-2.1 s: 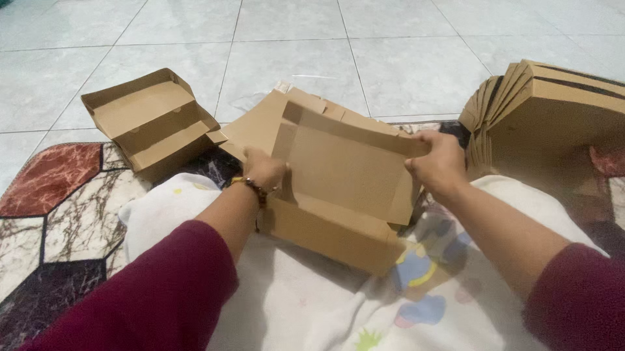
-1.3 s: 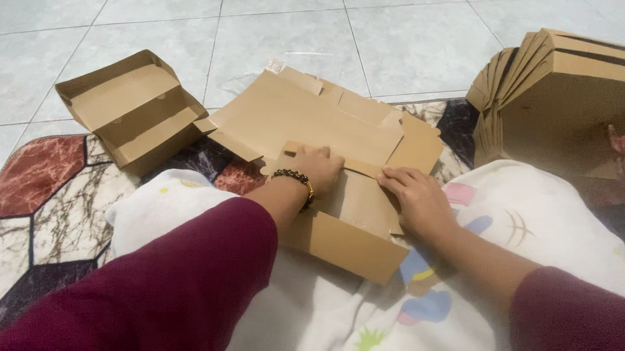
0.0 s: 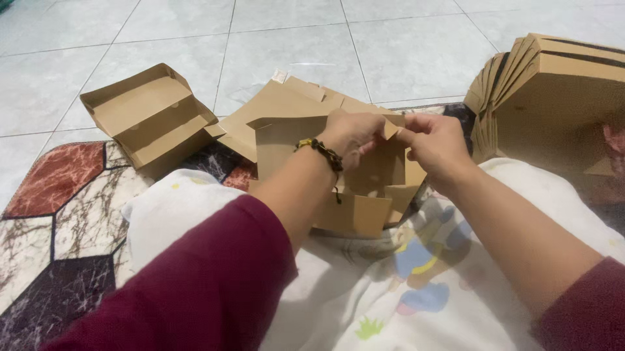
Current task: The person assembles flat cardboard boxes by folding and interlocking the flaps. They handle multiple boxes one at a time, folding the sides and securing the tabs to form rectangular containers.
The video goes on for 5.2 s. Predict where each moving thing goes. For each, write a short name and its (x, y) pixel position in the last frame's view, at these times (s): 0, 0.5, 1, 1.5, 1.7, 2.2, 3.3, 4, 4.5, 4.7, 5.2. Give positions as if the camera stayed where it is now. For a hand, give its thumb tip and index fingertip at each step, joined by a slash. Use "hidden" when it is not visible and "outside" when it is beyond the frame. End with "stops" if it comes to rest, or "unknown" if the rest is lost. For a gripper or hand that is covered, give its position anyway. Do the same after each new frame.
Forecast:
brown cardboard clamshell box: (330, 178) (321, 174) (319, 173) (316, 172) (316, 171) (319, 174) (313, 169) (335, 133) (356, 129) (341, 135) (325, 137)
left hand: (382, 127)/(374, 123) (370, 122)/(364, 121) (370, 124)/(367, 127) (372, 126)/(367, 129) (372, 124)/(373, 122) (374, 129)/(370, 130) (375, 120)/(368, 122) (388, 132)/(402, 130) (334, 189)/(340, 179) (283, 183)/(303, 182) (372, 190)/(368, 182)
right hand: (396, 131)/(391, 130) (392, 118)/(387, 121) (382, 121)/(382, 123) (381, 128)/(384, 124) (381, 129)/(384, 126) (383, 134)/(385, 132) (381, 120)/(361, 123) (450, 100)/(388, 110) (402, 155)/(388, 150) (403, 160)/(394, 164) (386, 182)/(381, 183)

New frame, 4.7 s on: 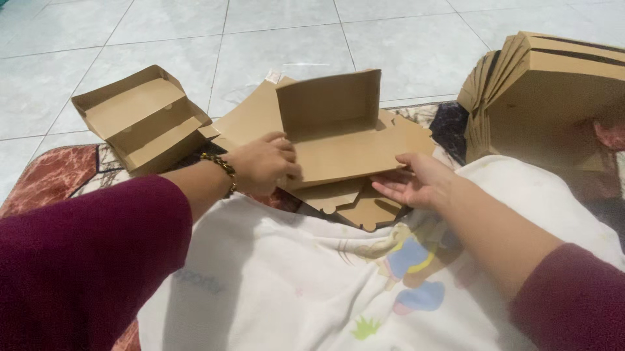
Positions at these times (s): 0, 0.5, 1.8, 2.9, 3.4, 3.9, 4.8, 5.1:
brown cardboard clamshell box: (337, 135) (321, 136) (296, 121) (292, 108) (288, 104) (295, 130) (330, 165) (359, 187)
left hand: (279, 183)/(299, 181) (368, 189)/(363, 181) (351, 163)/(355, 166) (350, 156)/(349, 153) (360, 129)/(354, 133) (362, 125)/(355, 129) (302, 110)/(289, 115) (308, 163)/(305, 155)
right hand: (398, 159)/(391, 163) (383, 181)/(377, 182) (360, 166)/(361, 172) (364, 157)/(369, 154) (356, 133)/(362, 133) (383, 121)/(376, 130) (388, 145)/(385, 147) (408, 121)/(398, 119)

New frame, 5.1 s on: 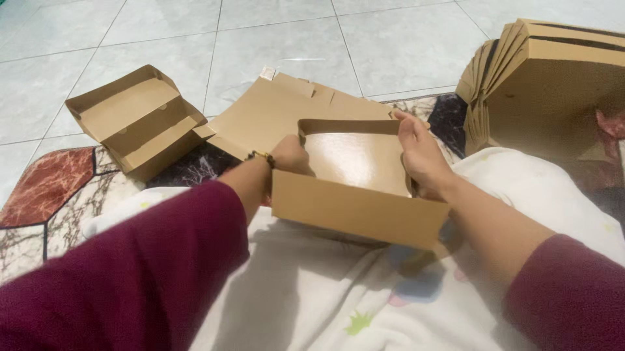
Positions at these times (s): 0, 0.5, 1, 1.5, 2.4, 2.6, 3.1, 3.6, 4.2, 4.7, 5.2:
brown cardboard clamshell box: (356, 185) (357, 190) (355, 197) (343, 185) (338, 134) (333, 135) (345, 109) (340, 111) (302, 121) (300, 118) (329, 143)
left hand: (305, 163)/(302, 155) (301, 117)/(304, 131) (276, 114)/(284, 137) (283, 119)/(286, 120) (261, 110)/(292, 130) (275, 119)/(294, 133) (218, 111)/(301, 103) (292, 113)/(310, 111) (250, 106)/(295, 101) (246, 96)/(294, 94) (258, 108)/(262, 107)
right hand: (403, 118)/(393, 115) (398, 124)/(395, 130) (363, 131)/(377, 133) (391, 140)/(381, 108) (422, 85)/(413, 96) (415, 76)/(412, 63) (395, 110)/(409, 108) (406, 128)/(424, 118) (354, 123)/(353, 147) (343, 132)/(354, 146) (345, 81)/(349, 115)

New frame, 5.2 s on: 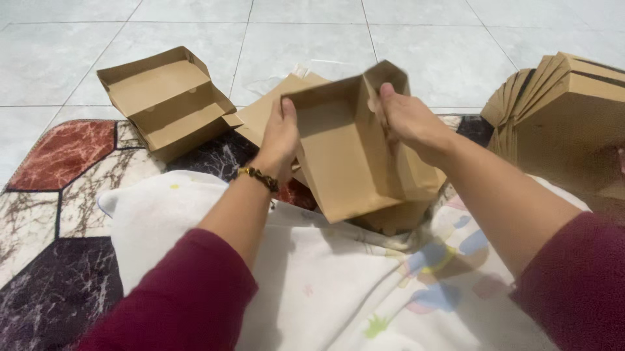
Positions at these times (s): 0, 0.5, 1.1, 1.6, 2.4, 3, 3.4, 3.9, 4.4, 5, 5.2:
brown cardboard clamshell box: (353, 144) (343, 141) (260, 23) (308, 34) (325, 42) (166, 81) stops
brown die-cut cardboard box blank: (278, 112) (278, 112) (278, 112) (278, 112) (278, 112) (278, 112) (371, 124) (349, 132) (346, 125) (345, 118) (348, 112)
left hand: (290, 101)/(290, 99) (291, 114)/(284, 128) (230, 88)/(239, 96) (278, 104)/(285, 111) (294, 115)/(291, 125) (297, 121)/(299, 123) (338, 172)/(328, 166) (305, 149)/(301, 138) (379, 209)/(366, 175) (347, 172)/(349, 172) (336, 180)/(348, 170)
right hand: (383, 85)/(378, 119) (355, 96)/(357, 101) (307, 105)/(289, 76) (347, 88)/(333, 91) (369, 113)/(347, 102) (363, 176)/(370, 142) (355, 204)/(363, 163) (364, 187)/(362, 172) (417, 173)/(422, 170) (404, 178)/(414, 170) (434, 152)/(426, 170)

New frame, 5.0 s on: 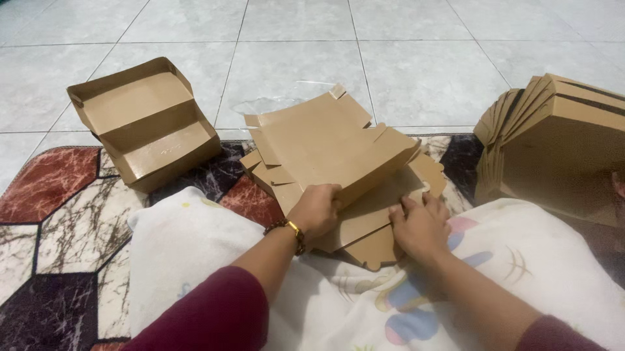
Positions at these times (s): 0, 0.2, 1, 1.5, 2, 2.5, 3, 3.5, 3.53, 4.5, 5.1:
brown die-cut cardboard box blank: (327, 156) (327, 152) (315, 155) (310, 154) (316, 142) (306, 136) (301, 126) (294, 123) (295, 123) (329, 74) (321, 81)
left hand: (335, 203)/(337, 202) (323, 213)/(335, 203) (270, 193)/(289, 181) (338, 150)/(333, 171) (337, 166)/(331, 162) (341, 169)/(334, 171) (348, 181)/(344, 188) (341, 172)/(336, 178) (341, 173)/(336, 179) (355, 138)/(350, 143) (354, 155)/(348, 165)
right hand: (393, 207)/(404, 197) (422, 181)/(415, 197) (399, 165)/(378, 182) (361, 210)/(345, 182) (363, 172)/(360, 171) (348, 179)/(354, 177) (357, 186)/(366, 186) (357, 181)/(364, 178) (357, 181)/(364, 179) (378, 154)/(358, 165) (376, 150)/(365, 183)

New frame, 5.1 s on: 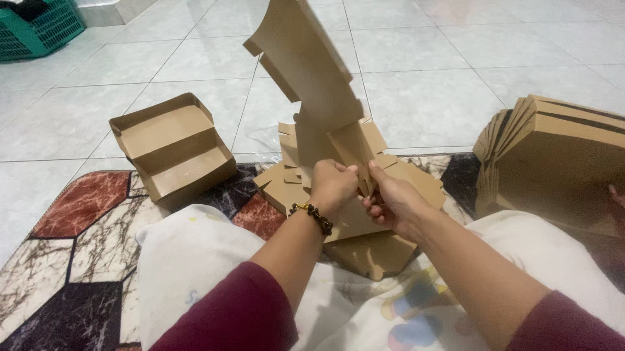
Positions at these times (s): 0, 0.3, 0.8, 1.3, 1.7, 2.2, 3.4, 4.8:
brown die-cut cardboard box blank: (324, 102) (321, 105) (342, 104) (377, 157) (374, 167) (337, 142) (341, 139) (366, 125)
left hand: (357, 168)/(351, 177) (358, 172)/(355, 179) (367, 169)/(363, 162) (355, 202)/(357, 197) (361, 208)/(361, 206) (356, 168)/(350, 167) (341, 164)/(340, 168) (343, 170)/(342, 160)
right hand: (375, 163)/(366, 193) (374, 169)/(360, 193) (373, 174)/(371, 194) (407, 164)/(393, 169) (404, 177)/(395, 182) (367, 167)/(373, 181) (373, 158)/(372, 154) (387, 163)/(393, 155)

